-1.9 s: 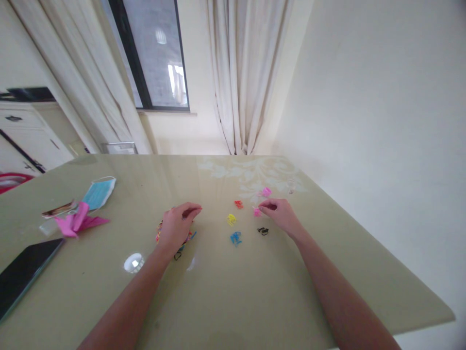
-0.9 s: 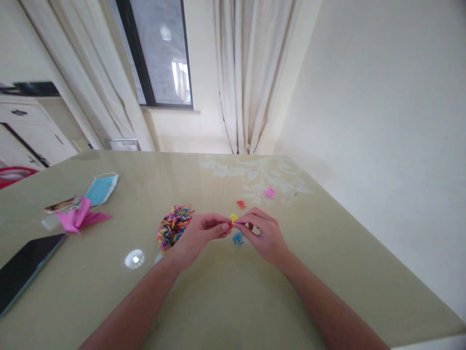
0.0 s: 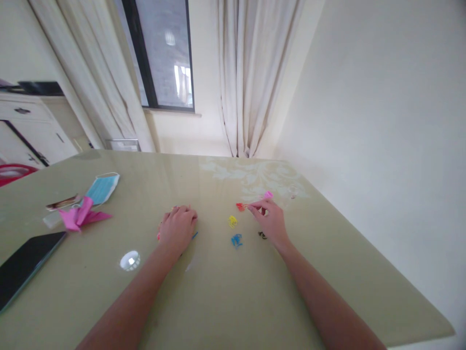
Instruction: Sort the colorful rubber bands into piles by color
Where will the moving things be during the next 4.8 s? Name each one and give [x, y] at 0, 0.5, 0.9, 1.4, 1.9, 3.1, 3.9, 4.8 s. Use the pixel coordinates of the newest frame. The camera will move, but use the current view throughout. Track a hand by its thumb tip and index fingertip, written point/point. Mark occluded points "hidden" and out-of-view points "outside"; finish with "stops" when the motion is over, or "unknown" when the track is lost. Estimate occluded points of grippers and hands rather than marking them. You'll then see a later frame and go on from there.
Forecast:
orange-red rubber band: hidden hidden [209, 213] [227, 226] [245, 210] hidden hidden hidden
blue rubber band: hidden hidden hidden hidden hidden [213, 215] [244, 212] [238, 240]
left hand: [193, 218]/[195, 221] [197, 212]/[201, 216] [209, 211]/[209, 215] [228, 225]/[229, 228] [195, 219]/[196, 217] [213, 212]/[213, 216] [198, 219]/[198, 222] [197, 210]/[202, 211]
right hand: [249, 204]/[249, 207] [248, 202]/[246, 206] [235, 215]/[233, 216] [228, 226]/[226, 225] [249, 210]/[248, 211] [235, 214]/[233, 210] [248, 215]/[246, 216] [236, 237]/[241, 241]

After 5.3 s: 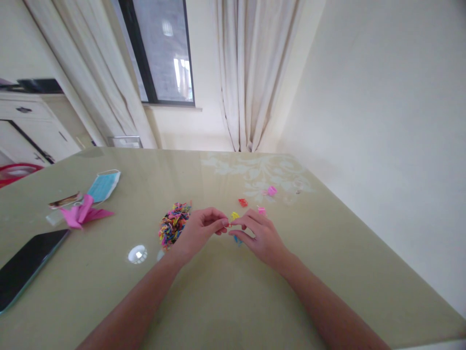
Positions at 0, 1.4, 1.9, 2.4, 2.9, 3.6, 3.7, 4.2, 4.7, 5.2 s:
orange-red rubber band: [229, 225] [251, 203] [248, 202] hidden hidden hidden hidden hidden hidden hidden
red rubber band: hidden hidden hidden [230, 220] [248, 206] [246, 206] [245, 206] [245, 203] hidden hidden
red rubber band: hidden hidden hidden hidden hidden hidden hidden hidden [229, 223] [243, 210]
left hand: [231, 221]/[227, 223] [198, 210]/[199, 212] [205, 209]/[208, 211] [230, 218]/[229, 221] [196, 214]/[195, 212] [196, 212]/[196, 214] [196, 212]/[198, 212] [196, 209]/[199, 210] [228, 222]/[228, 224] [198, 217]/[197, 213]
right hand: [230, 232]/[230, 226] [257, 204]/[255, 204] [252, 200]/[249, 202] [234, 222]/[231, 223] [254, 207]/[253, 213] [249, 206]/[247, 209] [248, 209]/[245, 211] [250, 203]/[246, 204] [232, 222]/[230, 223] [249, 209]/[247, 214]

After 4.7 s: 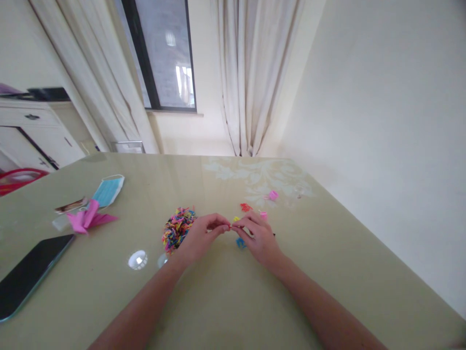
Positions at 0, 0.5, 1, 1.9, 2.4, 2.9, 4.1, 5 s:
red rubber band: [231, 227] [245, 215] [247, 215] hidden hidden hidden hidden hidden
black rubber band: hidden hidden hidden [202, 217] [229, 224] [251, 207] hidden hidden
left hand: [230, 227]/[231, 229] [201, 221]/[199, 218] [198, 218]/[200, 220] [200, 212]/[204, 213] [228, 221]/[228, 222] [200, 218]/[200, 214] [196, 211]/[200, 210] [237, 227]/[232, 229]
right hand: [234, 227]/[232, 227] [251, 213]/[249, 218] [254, 212]/[251, 217] [251, 201]/[249, 202] [231, 227]/[229, 225] [257, 209]/[255, 214] [269, 225]/[273, 229] [236, 233]/[236, 232]

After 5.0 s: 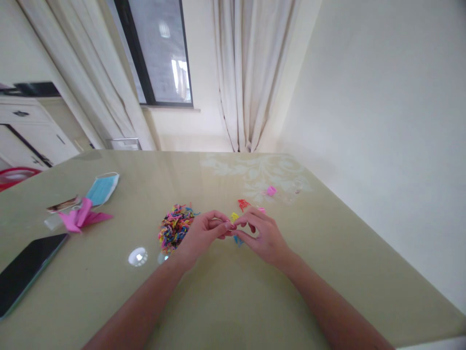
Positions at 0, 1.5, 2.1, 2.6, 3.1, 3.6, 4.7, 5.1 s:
pink rubber band: [232, 228] [265, 211] hidden hidden hidden hidden hidden hidden
blue rubber band: hidden hidden [232, 228] [250, 214] [245, 224] [242, 236] hidden hidden
left hand: [235, 224]/[229, 225] [199, 214]/[203, 216] [235, 227]/[230, 225] [199, 212]/[200, 208] [193, 214]/[193, 216] [192, 211]/[195, 213] [226, 220]/[227, 221] [234, 227]/[232, 221]
right hand: [233, 229]/[234, 228] [269, 207]/[270, 212] [232, 226]/[232, 227] [254, 213]/[256, 216] [248, 224]/[251, 227] [246, 237]/[246, 240] [233, 226]/[232, 220] [233, 227]/[233, 229]

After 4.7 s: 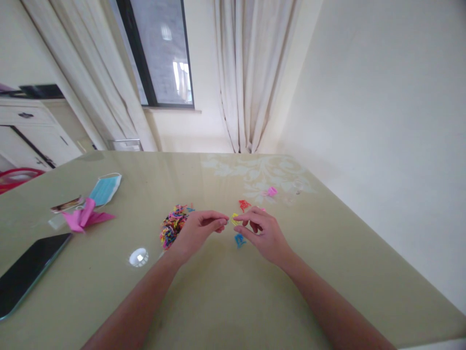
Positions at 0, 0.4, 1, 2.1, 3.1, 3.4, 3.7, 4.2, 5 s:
blue rubber band: [229, 223] [234, 227] [261, 215] hidden hidden hidden hidden hidden hidden
black rubber band: hidden hidden hidden [229, 228] [247, 223] [261, 227] [266, 230] hidden hidden
left hand: [228, 220]/[228, 221] [235, 227]/[233, 221] [196, 216]/[197, 218] [230, 231]/[229, 228] [196, 215]/[197, 215] [195, 212]/[197, 214] [198, 207]/[201, 209] [205, 208]/[208, 211] [208, 213]/[209, 210]
right hand: [235, 226]/[233, 221] [234, 227]/[234, 229] [265, 213]/[268, 222] [231, 226]/[231, 227] [250, 223]/[252, 226] [261, 225]/[266, 231] [270, 227]/[273, 232] [240, 219]/[240, 225] [248, 216]/[251, 222]

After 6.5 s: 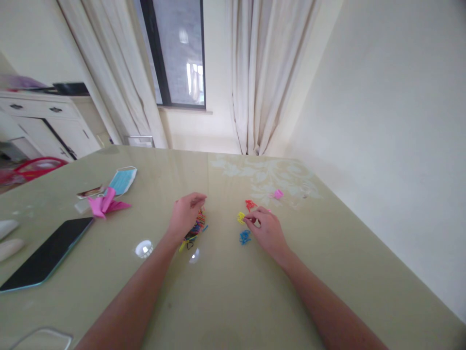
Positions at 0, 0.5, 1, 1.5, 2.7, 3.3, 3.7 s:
pink rubber band: [204, 203] [206, 201] [234, 212] [260, 213] hidden hidden hidden
blue rubber band: [202, 201] [202, 201] [202, 201] hidden [220, 204] [242, 222] [245, 219]
left hand: [203, 201]/[207, 199] [210, 196]/[207, 194] [234, 210]/[234, 212] [208, 208]/[213, 201] [219, 200]/[217, 199] [241, 220]/[238, 218] [233, 214]/[233, 212]
right hand: [246, 218]/[244, 221] [243, 218]/[241, 221] [242, 219]/[240, 220] [267, 216]/[263, 215] [259, 210]/[259, 214] [247, 218]/[245, 220] [248, 217]/[248, 223]

